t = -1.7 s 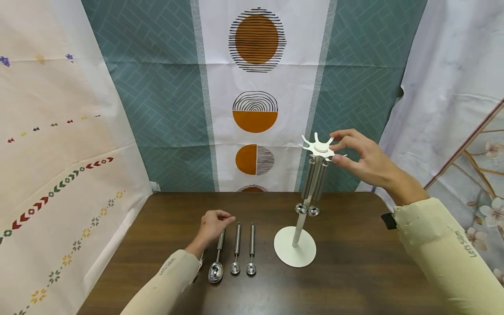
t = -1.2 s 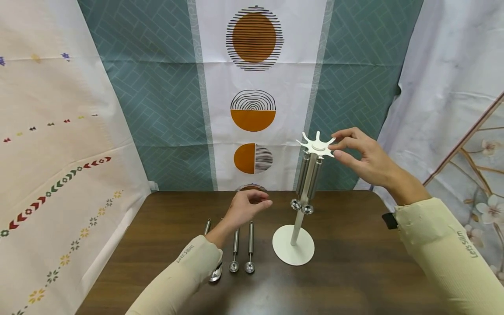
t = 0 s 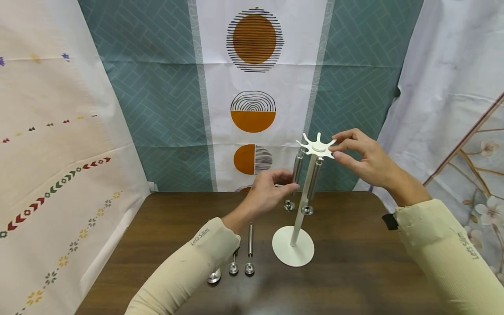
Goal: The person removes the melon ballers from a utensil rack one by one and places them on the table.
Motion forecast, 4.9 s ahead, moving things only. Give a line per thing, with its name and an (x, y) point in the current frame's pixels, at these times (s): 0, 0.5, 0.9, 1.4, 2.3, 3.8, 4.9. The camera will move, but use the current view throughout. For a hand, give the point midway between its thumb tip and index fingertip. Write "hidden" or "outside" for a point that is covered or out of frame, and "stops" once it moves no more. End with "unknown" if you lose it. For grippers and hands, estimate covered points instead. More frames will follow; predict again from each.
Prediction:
steel melon baller: (295, 179) (271, 191) (255, 196) (235, 208) (203, 224) (191, 241) (196, 236)
left hand: (297, 184) (273, 192) (256, 197) (236, 207) (204, 222) (190, 240) (245, 209)

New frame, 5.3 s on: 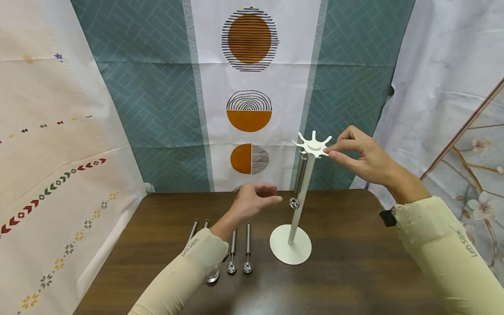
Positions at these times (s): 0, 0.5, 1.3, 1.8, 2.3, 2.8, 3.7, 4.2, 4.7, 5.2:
steel melon baller: (299, 180) (301, 181) (290, 179) (263, 189) (238, 195) (218, 203) (187, 218) (177, 232) (177, 240) (177, 242)
left hand: (278, 196) (301, 186) (294, 187) (266, 193) (239, 199) (219, 205) (186, 220) (176, 232) (176, 241) (176, 241)

